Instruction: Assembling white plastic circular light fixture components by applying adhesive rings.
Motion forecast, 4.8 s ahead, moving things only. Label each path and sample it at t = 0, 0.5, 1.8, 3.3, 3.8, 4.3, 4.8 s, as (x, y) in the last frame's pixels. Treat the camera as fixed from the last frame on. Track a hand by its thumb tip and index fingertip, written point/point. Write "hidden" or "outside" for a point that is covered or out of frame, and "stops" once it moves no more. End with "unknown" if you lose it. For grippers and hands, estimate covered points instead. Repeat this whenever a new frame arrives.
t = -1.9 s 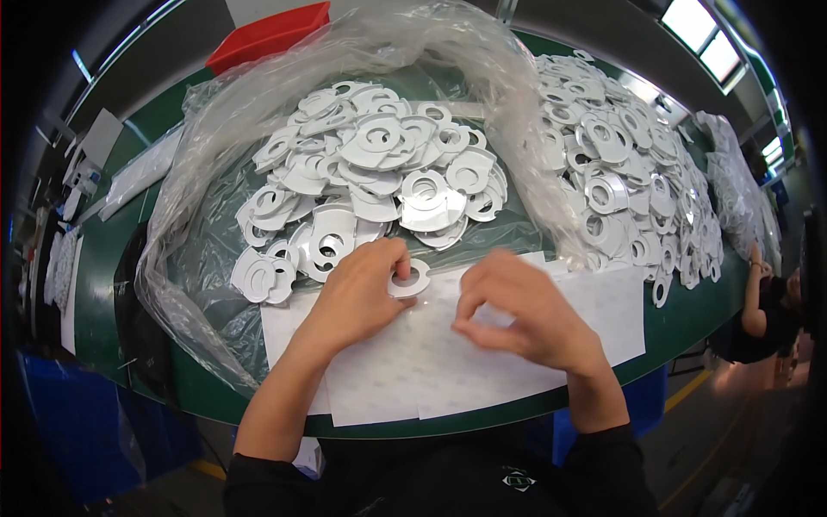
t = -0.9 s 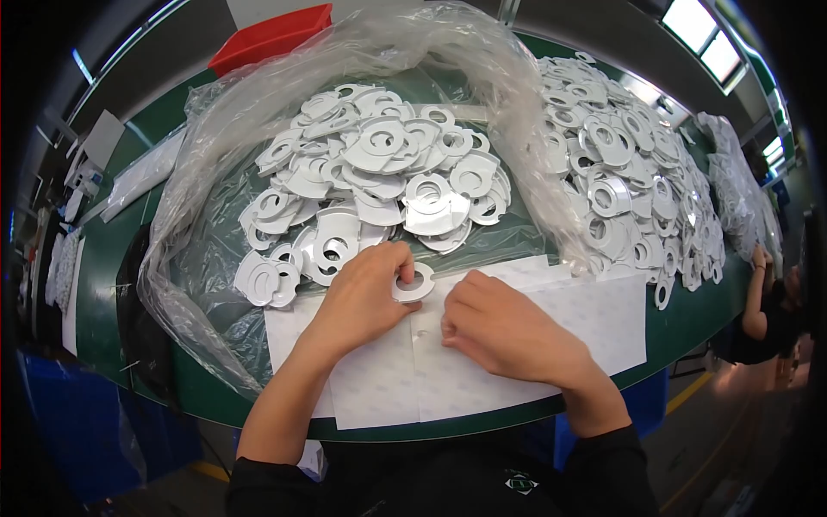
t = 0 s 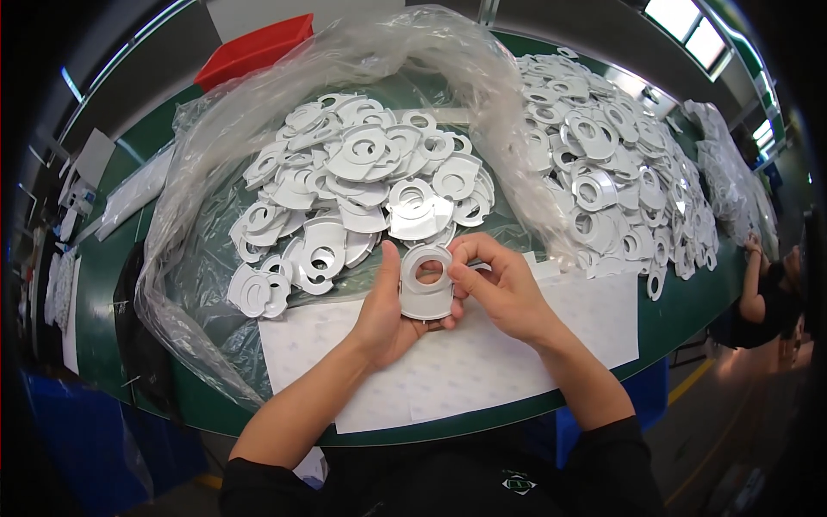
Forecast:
white plastic fixture plate: (425, 284) (425, 284) (427, 283) (436, 296) (428, 295) (620, 130) hidden
white backing sheet: (527, 343) (527, 343) (527, 343) (527, 343) (527, 343) (527, 343) (547, 326)
left hand: (384, 240)/(455, 261) (383, 241)/(452, 264) (429, 264)/(450, 272) (376, 244)/(463, 281) (371, 239)/(455, 287) (393, 239)/(453, 260) (344, 224)/(396, 222)
right hand: (454, 270)/(454, 272) (451, 270)/(453, 273) (449, 274)/(452, 276) (438, 291)/(476, 277) (454, 267)/(469, 277) (654, 147)/(642, 158) (621, 320)/(623, 318)

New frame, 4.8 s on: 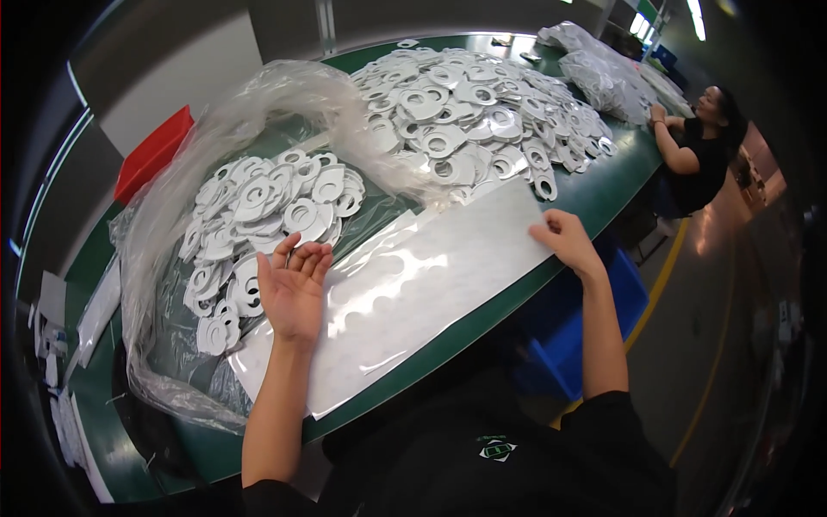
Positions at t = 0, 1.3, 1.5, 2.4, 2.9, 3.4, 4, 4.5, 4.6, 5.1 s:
white backing sheet: (459, 265) outside outside hidden hidden hidden hidden hidden hidden hidden
stack of white adhesive ring sheets: (342, 343) (342, 343) (342, 343) (326, 335) (337, 331) (340, 335) (338, 337) (336, 334) (337, 334) (332, 318)
left hand: (258, 253)/(296, 236) outside outside (222, 374)/(205, 350) (265, 308)/(262, 291) (329, 313)/(300, 308) (328, 317)/(297, 316) (306, 301)/(293, 303) (304, 303)/(291, 307) (289, 293)/(279, 308)
right hand: (531, 231)/(535, 230) (521, 206)/(516, 205) (546, 199)/(542, 194) (422, 258)/(420, 241) (381, 282)/(357, 247) (385, 287)/(375, 254) (379, 284)/(373, 253) (383, 258)/(378, 238) (394, 253)/(390, 233) (362, 234)/(346, 203)

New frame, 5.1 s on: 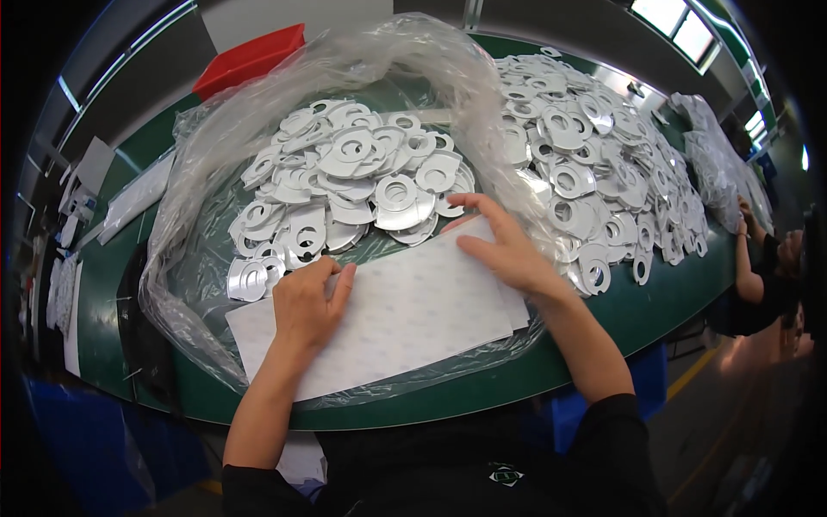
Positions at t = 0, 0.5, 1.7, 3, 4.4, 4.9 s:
white plastic fixture plate: hidden hidden (275, 209) (419, 263) stops
clear adhesive ring: hidden hidden hidden (501, 286) (418, 242) (417, 243)
left hand: (351, 270)/(332, 279) (356, 271)/(332, 280) (323, 220)/(290, 201) (426, 258)/(422, 249) (383, 228)/(437, 246) (381, 230)/(436, 247)
right hand: (456, 243)/(451, 200) (451, 271)/(452, 250) (465, 265)/(467, 251) (509, 290)/(517, 285) (439, 243)/(439, 246) (438, 245)/(439, 248)

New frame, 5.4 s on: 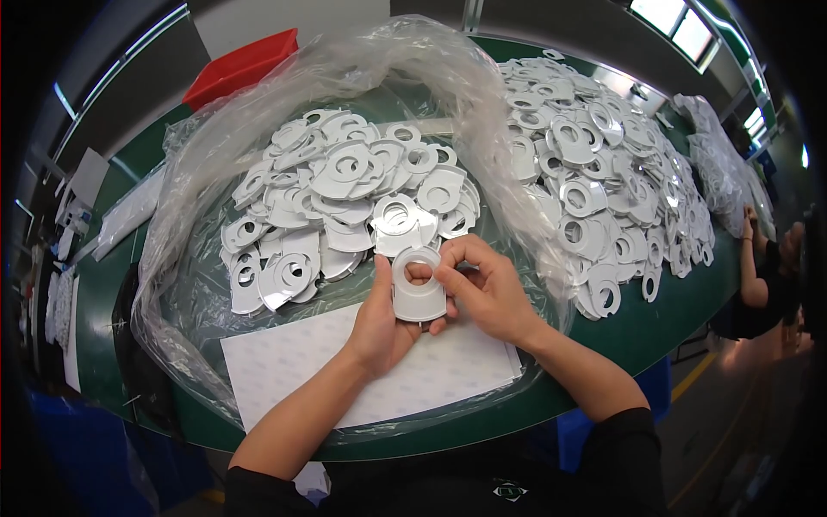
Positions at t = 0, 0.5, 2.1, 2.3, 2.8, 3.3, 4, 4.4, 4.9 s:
white plastic fixture plate: (417, 284) (419, 287) (613, 117) hidden hidden hidden hidden hidden hidden
clear adhesive ring: (417, 269) (419, 271) (619, 124) hidden hidden hidden hidden hidden hidden
left hand: (374, 253)/(433, 273) (368, 254)/(437, 276) (425, 263)/(432, 244) (363, 188)/(339, 163) (334, 204)/(326, 153) (401, 248)/(446, 248) (390, 247)/(457, 265) stops
right hand: (441, 273)/(443, 278) (453, 263)/(452, 254) (614, 170)/(603, 161) (523, 230)/(519, 213) (486, 340)/(483, 313) (486, 346)/(493, 334) (455, 271)/(455, 270) stops

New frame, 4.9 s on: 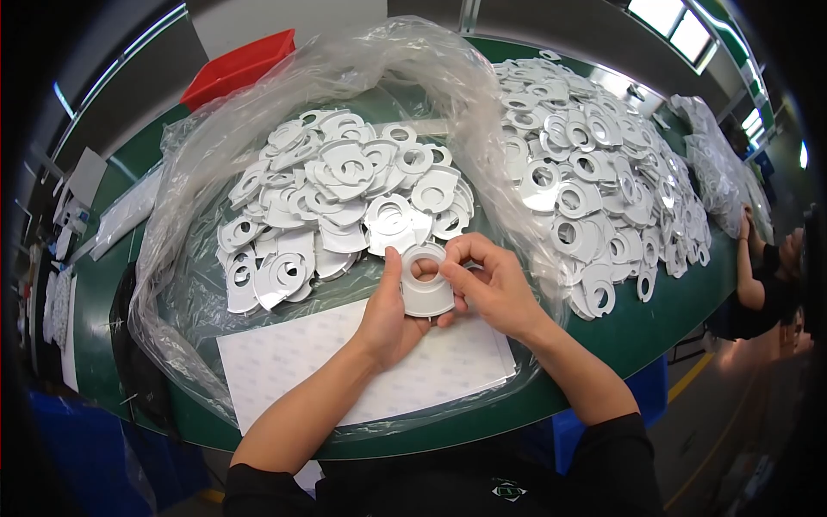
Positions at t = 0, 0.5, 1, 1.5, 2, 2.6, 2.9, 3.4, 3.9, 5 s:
white plastic fixture plate: (425, 280) (425, 282) (426, 282) (443, 299) (436, 290) hidden hidden hidden hidden hidden
clear adhesive ring: (425, 265) (424, 265) (425, 267) (446, 281) (438, 274) hidden hidden hidden hidden hidden
white plastic fixture plate: hidden hidden hidden hidden hidden hidden hidden (333, 156) (435, 270) (441, 277)
left hand: (384, 246)/(445, 266) (426, 267)/(445, 269) (431, 276)/(443, 273) (389, 255)/(466, 288) (385, 243)/(453, 283) (383, 191)/(379, 188) (363, 188)/(351, 191) (347, 158)/(329, 159) (400, 243)/(445, 251) (403, 243)/(465, 265)
right hand: (446, 269)/(448, 270) (443, 272)/(447, 272) (451, 262)/(446, 258) (443, 274)/(467, 273) (457, 274)/(463, 266) (586, 181)/(587, 166) (477, 318)/(471, 305) (486, 359)/(476, 341) (477, 358)/(475, 338) (464, 261)/(466, 265)

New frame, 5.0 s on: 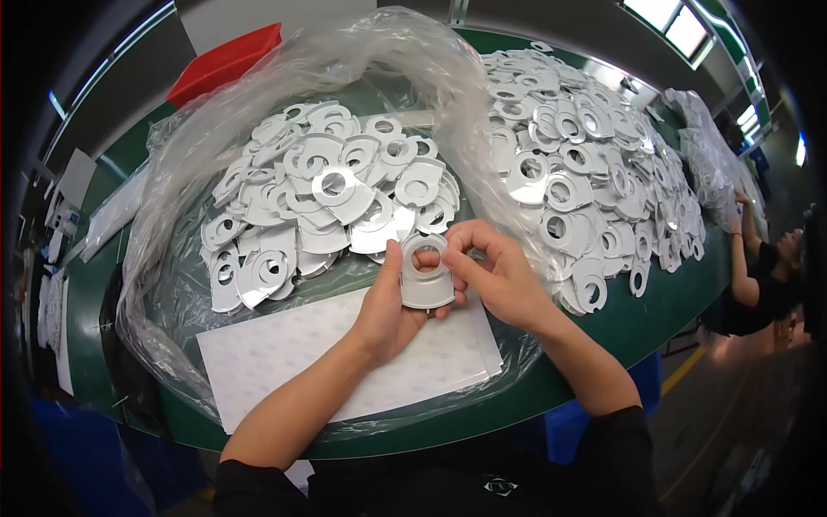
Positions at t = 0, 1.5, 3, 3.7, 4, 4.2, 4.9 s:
white plastic fixture plate: (425, 273) (422, 274) (436, 288) hidden hidden hidden hidden
clear adhesive ring: (426, 256) (420, 258) (437, 273) hidden hidden hidden hidden
white plastic fixture plate: (341, 193) (341, 193) (341, 193) (357, 193) (372, 175) (400, 227) (415, 262)
left hand: (386, 238)/(450, 260) (430, 263)/(442, 265) (383, 238)/(454, 284) (376, 203)/(343, 199) (399, 192)/(374, 165) (410, 243)/(411, 219) (372, 237)/(429, 244)
right hand: (449, 256)/(451, 261) (443, 264)/(447, 265) (455, 260)/(467, 260) (471, 253)/(465, 238) (429, 348)/(419, 321) (432, 350)/(426, 328) (477, 268)/(486, 252)

